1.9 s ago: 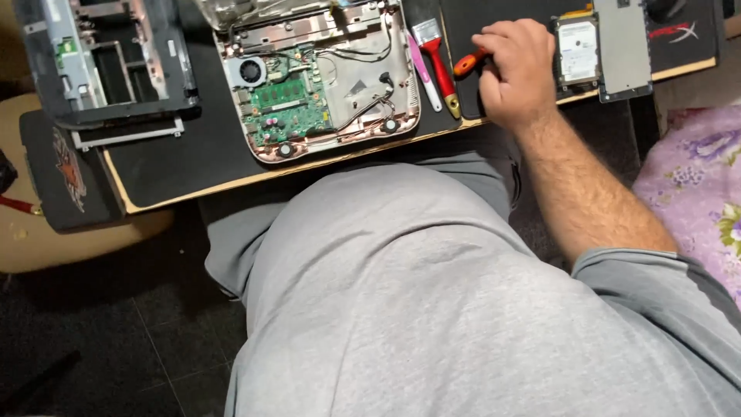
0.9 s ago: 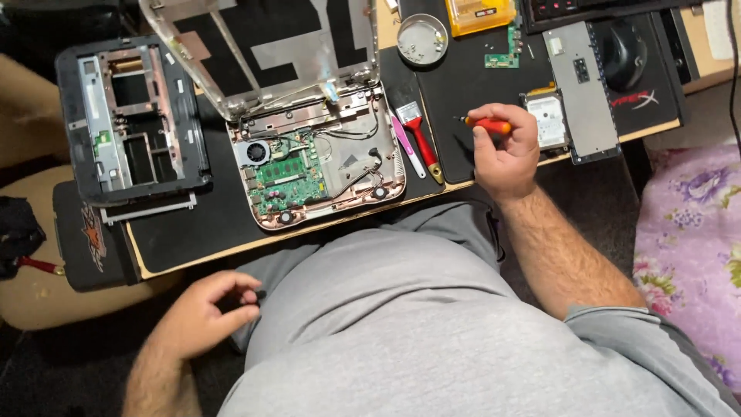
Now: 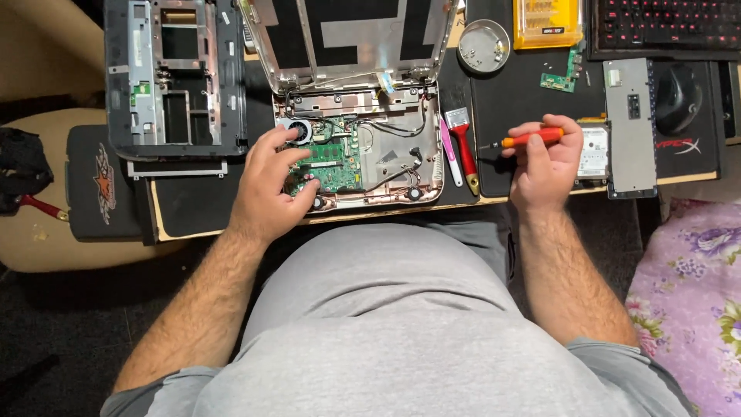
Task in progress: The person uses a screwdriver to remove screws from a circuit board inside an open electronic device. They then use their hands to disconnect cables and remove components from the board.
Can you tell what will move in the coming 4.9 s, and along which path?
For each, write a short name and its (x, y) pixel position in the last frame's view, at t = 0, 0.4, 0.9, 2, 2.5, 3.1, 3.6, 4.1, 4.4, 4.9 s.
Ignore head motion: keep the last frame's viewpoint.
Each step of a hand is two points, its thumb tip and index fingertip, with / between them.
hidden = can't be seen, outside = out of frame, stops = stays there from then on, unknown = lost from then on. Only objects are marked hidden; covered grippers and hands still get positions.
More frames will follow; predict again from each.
orange-handled screwdriver: (526, 139) (528, 134) (369, 167) (356, 134) (356, 132) (356, 129) (379, 140) (359, 155) (360, 158) (369, 142)
left hand: (317, 180)/(308, 154) (318, 175)/(311, 150) (322, 166)/(316, 145) (322, 167)/(314, 149) (323, 168)/(314, 148) (323, 169)/(314, 150) (314, 160)/(312, 145) (302, 155)/(303, 145) (292, 151)/(300, 144) (301, 156)/(299, 143)
right hand: (534, 133)/(550, 120) (540, 127)/(555, 113) (348, 167)/(345, 157) (347, 135)/(345, 128) (345, 135)/(344, 130) (344, 134)/(343, 128) (358, 139)/(359, 136) (346, 160)/(335, 150) (352, 161)/(339, 150) (355, 145)/(347, 131)

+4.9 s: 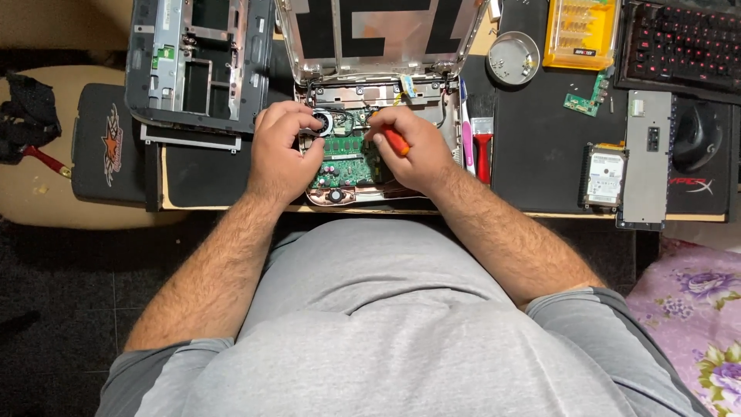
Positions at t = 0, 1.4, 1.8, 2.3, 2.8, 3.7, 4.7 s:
orange-handled screwdriver: (391, 137) (375, 145) (374, 139) (461, 130) (524, 147) (520, 159) (520, 159)
green RAM module: (343, 146) (341, 144) (342, 139) (336, 142) (337, 147) (478, 183) (623, 170)
left hand: (318, 141)/(318, 128) (315, 148)/(324, 138) (325, 143)/(325, 138) (318, 142)/(320, 140) (317, 142)/(316, 138) (434, 183)/(438, 155) (320, 164)/(318, 163)
right hand: (375, 138)/(369, 123) (367, 155)/(358, 137) (366, 155)/(360, 133) (439, 145)/(444, 124) (513, 168)/(513, 154) (479, 195)/(486, 191) (609, 179)/(612, 184)

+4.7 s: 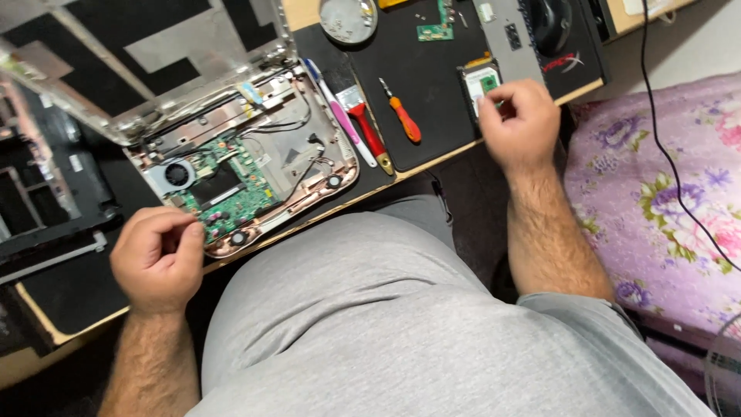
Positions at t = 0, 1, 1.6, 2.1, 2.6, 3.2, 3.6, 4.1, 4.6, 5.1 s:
short black cable: (301, 177) (301, 177) hidden hidden hidden hidden hidden hidden hidden (287, 192)
left hand: (194, 219)/(192, 219) (224, 232)/(206, 216) (228, 229)/(204, 215) (231, 228)/(207, 213) (229, 229)/(206, 214) (226, 231)/(205, 216) (230, 230)/(207, 214) (228, 227)/(208, 214) stops
right hand: (484, 100)/(488, 103) (305, 163)/(307, 156) (251, 217)/(251, 209) (242, 219)/(246, 208) (231, 220)/(237, 205) (231, 214)/(237, 203) (238, 223)/(240, 204) (257, 215)/(255, 204) (266, 210)/(271, 203) (292, 197)/(281, 184)

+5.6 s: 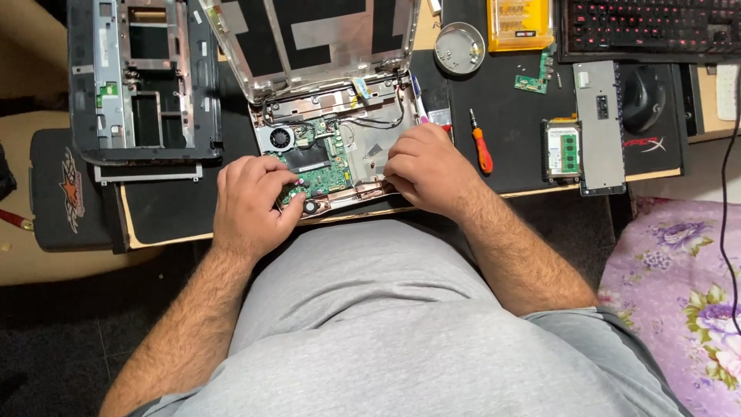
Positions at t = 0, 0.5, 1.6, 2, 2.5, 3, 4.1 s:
orange-handled screwdriver: (480, 145) (480, 145) (480, 145) (499, 131) (337, 135) (352, 118) (339, 137)
short black cable: (480, 167) (621, 147) (593, 145) stops
left hand: (304, 192)/(293, 181) (303, 198)/(296, 182) (308, 196)/(296, 182) (306, 196)/(293, 179) (302, 200)/(292, 179) (301, 203)/(293, 177) (319, 196)/(299, 149)
right hand: (388, 175)/(393, 174) (641, 124)/(642, 119) (492, 166)/(498, 134) (492, 136)/(503, 116) (335, 141)/(333, 119) (350, 117)/(355, 95) (339, 135)/(338, 130)

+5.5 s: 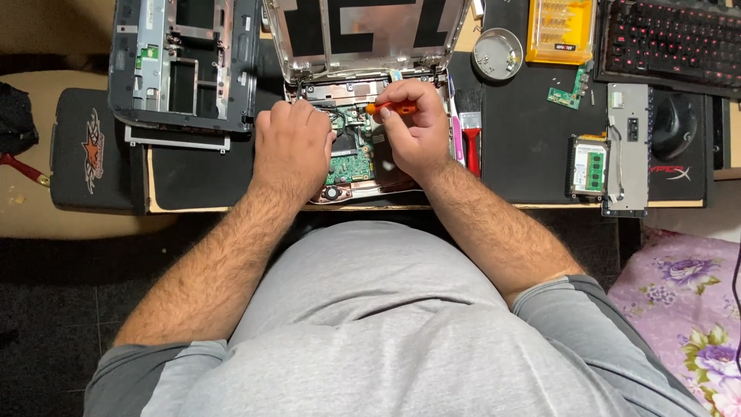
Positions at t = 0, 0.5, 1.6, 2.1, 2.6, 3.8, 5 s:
orange-handled screwdriver: (386, 108) (388, 110) (390, 110) (392, 111) (393, 110) (386, 113) (360, 112)
left hand: (332, 138)/(320, 133) (332, 136)/(320, 136) (340, 140)/(321, 134) (338, 132)/(333, 137) (335, 138)/(327, 136) (329, 138)/(321, 124) (327, 134)/(324, 113)
right hand: (387, 104)/(395, 98) (388, 110)/(392, 100) (391, 110)/(394, 99) (390, 108)/(398, 101) (391, 106)/(399, 101) (383, 112)/(383, 94) (361, 118)/(352, 108)

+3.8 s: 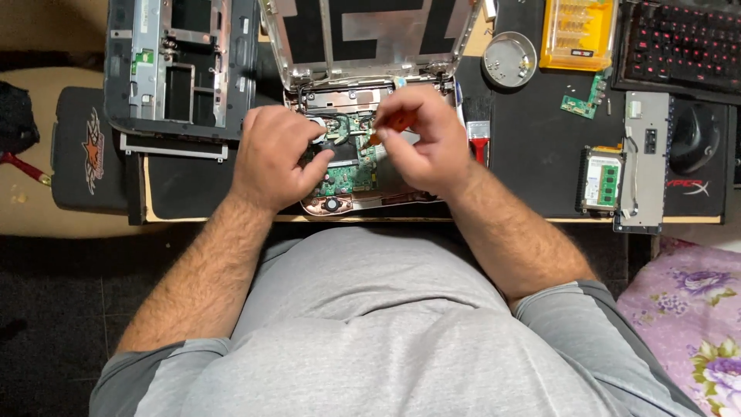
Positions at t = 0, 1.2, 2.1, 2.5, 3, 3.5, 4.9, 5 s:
orange-handled screwdriver: (388, 127) (361, 121) hidden hidden hidden hidden hidden hidden
left hand: (328, 149)/(321, 134) (327, 143)/(324, 122) (324, 146)/(323, 124) (325, 145)/(325, 124) (326, 144)/(326, 122) (326, 147)/(325, 116) (322, 123)/(322, 126) (324, 121)/(321, 126)
right hand: (384, 125)/(385, 109) (363, 127)/(353, 116) (356, 128)/(353, 119) (353, 126)/(350, 117) (350, 126)/(352, 118) (345, 125)/(343, 120) (354, 125)/(357, 122) (354, 125)/(356, 121)

